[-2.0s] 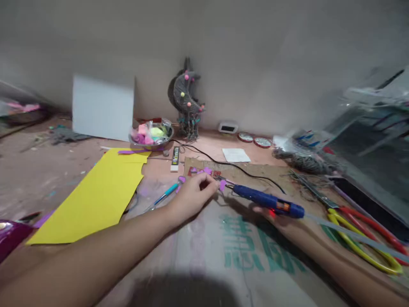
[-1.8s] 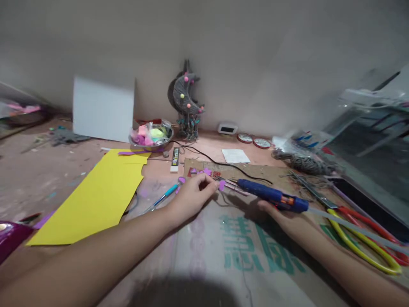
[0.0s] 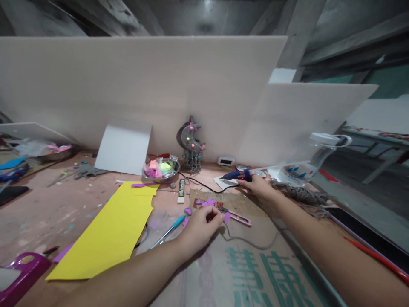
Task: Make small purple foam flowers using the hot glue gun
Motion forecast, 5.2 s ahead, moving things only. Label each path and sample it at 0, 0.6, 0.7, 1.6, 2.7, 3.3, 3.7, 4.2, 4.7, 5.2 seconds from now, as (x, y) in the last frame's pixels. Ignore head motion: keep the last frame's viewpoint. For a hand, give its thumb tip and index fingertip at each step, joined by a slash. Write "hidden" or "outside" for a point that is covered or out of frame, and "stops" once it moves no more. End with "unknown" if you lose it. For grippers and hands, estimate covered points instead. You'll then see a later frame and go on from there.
small purple foam cutout: (226, 218) (225, 216) (224, 215) (229, 224) (226, 217) (229, 223) (231, 229) (232, 232) (234, 224) (231, 228)
strand of gray yarn: (249, 243) (249, 243) (249, 243) (235, 228) (229, 231) (233, 230) (237, 235) hidden hidden hidden
left hand: (224, 213)/(221, 221) (223, 212)/(221, 219) (223, 212)/(221, 219) (226, 221)/(225, 227) (224, 215)/(220, 221) (226, 221)/(224, 226) (228, 226)/(228, 232) (229, 225)/(228, 232) (235, 237)/(234, 222) (232, 234)/(233, 229)
right hand: (238, 180)/(243, 183) (250, 209)/(249, 211) (240, 228)/(237, 221) (238, 226)/(237, 229) (232, 242)/(226, 246) (237, 225)/(237, 227) (237, 227)/(236, 229) (234, 226)/(235, 232) (236, 221)/(240, 231) (234, 225)/(237, 235)

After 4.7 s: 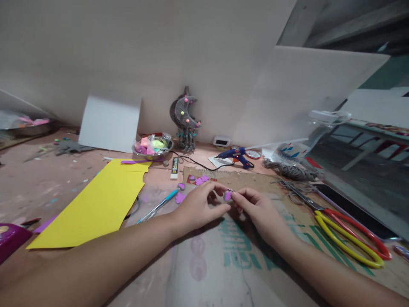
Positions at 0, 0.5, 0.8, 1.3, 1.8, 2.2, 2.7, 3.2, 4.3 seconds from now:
left hand: (229, 207)/(228, 194) (226, 204)/(228, 200) (225, 196)/(227, 197) (225, 202)/(225, 207) (223, 194)/(221, 199) (225, 198)/(220, 202) (219, 197)/(220, 189) (221, 193)/(225, 199) (225, 201)/(224, 205)
right hand: (230, 192)/(234, 202) (229, 196)/(231, 205) (229, 196)/(230, 204) (233, 191)/(234, 206) (227, 200)/(225, 199) (227, 199)/(226, 200) (230, 198)/(230, 199) (228, 199)/(229, 202) (233, 193)/(229, 195)

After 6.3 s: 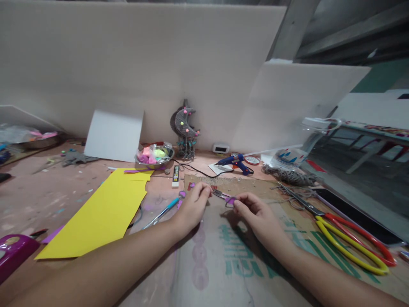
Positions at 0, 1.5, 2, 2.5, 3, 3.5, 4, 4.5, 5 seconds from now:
small purple foam cutout: (230, 200) (224, 207) (227, 204) (231, 200) (226, 201) (226, 207) stops
small purple foam cutout: hidden (204, 186) (206, 187) (229, 200) (226, 200) (226, 206) stops
pink utility knife: (224, 196) (224, 196) (224, 196) (224, 196) (224, 196) (224, 196) (238, 178) (239, 204) (235, 207)
left hand: (209, 188)/(212, 196) (215, 188)/(221, 193) (203, 181)/(205, 194) (224, 205)/(228, 209) (222, 200)/(223, 203) (220, 207)/(221, 209) stops
right hand: (234, 200)/(235, 204) (227, 207)/(229, 210) (230, 204)/(231, 207) (236, 201)/(236, 202) (230, 203)/(229, 205) (239, 192)/(236, 191) (238, 183)/(230, 180) (244, 207)/(234, 201) (242, 209)/(231, 204)

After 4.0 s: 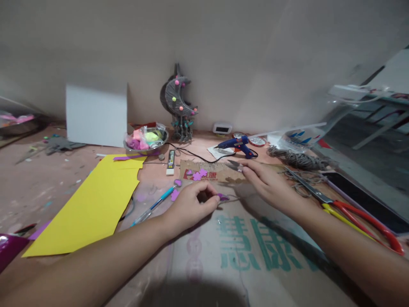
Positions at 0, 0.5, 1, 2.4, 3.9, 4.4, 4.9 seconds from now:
small purple foam cutout: (223, 197) (223, 197) (223, 199) (223, 202) (225, 206) (225, 203) (229, 202)
small purple foam cutout: (223, 196) (223, 197) (223, 199) (223, 202) (225, 206) (225, 203) (228, 203)
pink utility knife: (240, 166) (239, 196) (235, 199) (235, 201) (234, 204) (234, 200) (249, 172)
left hand: (217, 198)/(218, 201) (216, 199)/(218, 202) (217, 200)/(218, 203) (218, 203)/(219, 205) (221, 208)/(221, 210) (219, 204)/(220, 206) (223, 204)/(222, 205)
right hand: (240, 172)/(231, 168) (245, 199)/(234, 191) (242, 201)/(231, 194) (242, 202)/(230, 196) (241, 206)/(229, 198) (241, 204)/(229, 194) (249, 178)/(241, 164)

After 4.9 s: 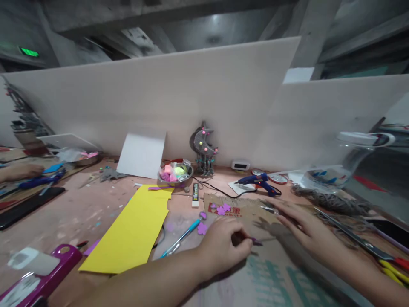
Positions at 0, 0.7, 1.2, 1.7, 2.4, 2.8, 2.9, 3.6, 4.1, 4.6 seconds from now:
small purple foam cutout: (256, 241) (248, 229) (252, 229) (250, 235) (250, 238) (251, 230) (252, 232) (251, 237) (250, 230) (251, 234)
small purple foam cutout: (256, 241) (248, 229) (252, 229) (250, 235) (250, 238) (251, 230) (252, 232) (251, 237) (250, 230) (251, 234)
pink utility knife: (272, 209) (259, 223) stops
left hand: (250, 242)/(249, 244) (244, 231)/(245, 232) (243, 226)/(249, 222) (234, 215)/(238, 222) (247, 233)/(250, 237) (242, 224)/(249, 226) (245, 227)/(250, 226) (249, 235)/(250, 234) (245, 229)/(248, 227) (250, 235)/(251, 234)
right hand: (274, 217)/(263, 202) (253, 228)/(251, 232) (257, 228)/(256, 233) (254, 230)/(254, 237) (253, 232)/(253, 237) (255, 229)/(253, 234) (256, 228)/(253, 233) (253, 232)/(251, 237) stops

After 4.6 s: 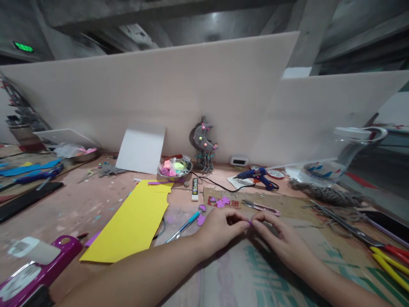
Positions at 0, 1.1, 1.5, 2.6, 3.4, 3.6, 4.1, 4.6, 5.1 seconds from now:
blue hot glue gun: (255, 173) (255, 173) (255, 173) (255, 173) (255, 173) (255, 173) (255, 173) (254, 172) (279, 193)
small purple foam cutout: (251, 223) (243, 212) (248, 218) (246, 215) (247, 216) (246, 216) (246, 216) (247, 215) (242, 208)
small purple foam cutout: (251, 223) (243, 212) (248, 218) (246, 215) (247, 216) (246, 216) (246, 216) (247, 215) (242, 208)
strand of gray yarn: hidden (252, 216) (252, 218) (253, 222) (253, 220) (258, 229) (257, 229) (257, 228) (253, 223)
left hand: (249, 223)/(250, 223) (244, 213)/(243, 215) (247, 221)/(245, 221) (246, 217)/(244, 218) (245, 216)/(243, 220) (245, 218)/(243, 220) (246, 218)/(244, 220) (246, 216)/(243, 219) (241, 209)/(238, 214)
right hand: (252, 220)/(251, 226) (259, 213)/(255, 212) (254, 220)/(252, 222) (258, 221)/(253, 206) (258, 218)/(251, 216) (270, 206)/(265, 204) (264, 186)/(265, 176) (252, 180)/(259, 187) (270, 199)/(274, 207)

